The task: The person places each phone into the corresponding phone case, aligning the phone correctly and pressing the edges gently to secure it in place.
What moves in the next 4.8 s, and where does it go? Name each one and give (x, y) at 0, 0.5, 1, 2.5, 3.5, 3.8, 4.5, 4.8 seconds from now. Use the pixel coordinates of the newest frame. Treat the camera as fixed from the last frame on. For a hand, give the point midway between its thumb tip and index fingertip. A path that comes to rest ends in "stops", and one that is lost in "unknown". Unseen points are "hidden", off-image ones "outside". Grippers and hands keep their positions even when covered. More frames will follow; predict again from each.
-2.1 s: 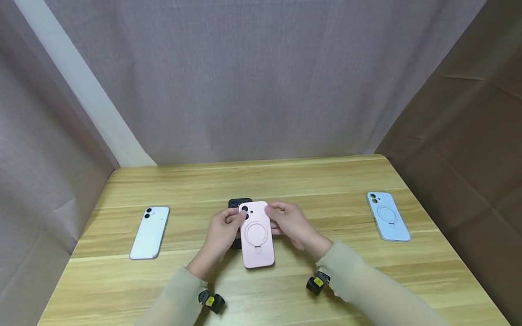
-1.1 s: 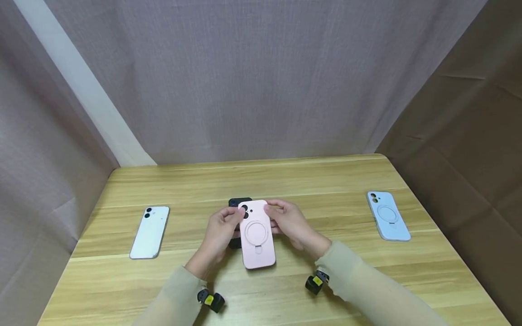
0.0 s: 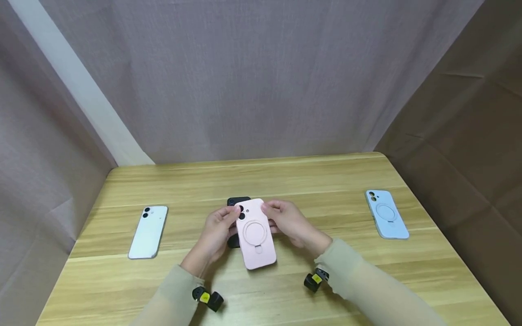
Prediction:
phone in pink case: (255, 234) (259, 226) (260, 223) (265, 217) (267, 217) (265, 219) (250, 208) (245, 205)
left hand: (251, 210) (259, 218) (261, 222) (269, 235) (270, 240) (268, 231) (255, 217) (251, 213)
right hand: (269, 207) (274, 201) (277, 199) (284, 194) (285, 193) (282, 195) (270, 214) (267, 223)

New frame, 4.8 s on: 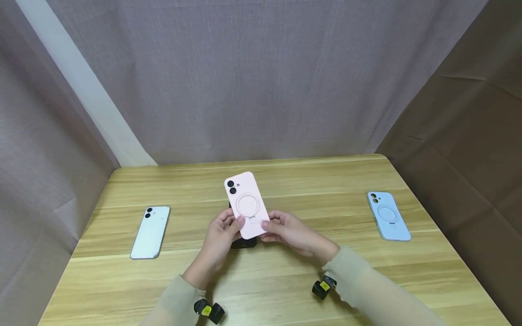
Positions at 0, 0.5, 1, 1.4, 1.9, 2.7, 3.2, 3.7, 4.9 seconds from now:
phone in pink case: (247, 206) (247, 207) (258, 217) (257, 218) (257, 220) (260, 223) (267, 218) (278, 216) (280, 218)
left hand: (253, 214) (253, 215) (260, 223) (257, 220) (256, 222) (261, 224) (265, 217) (280, 221) (285, 229)
right hand: (269, 224) (271, 225) (274, 213) (274, 215) (273, 216) (275, 218) (283, 212) (294, 209) (294, 216)

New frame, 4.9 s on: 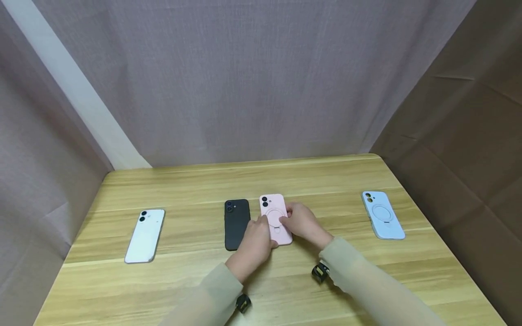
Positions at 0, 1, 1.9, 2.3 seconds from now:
left hand: (281, 229) (280, 232) (266, 219) (211, 211)
right hand: (289, 217) (290, 221) (301, 204) (332, 196)

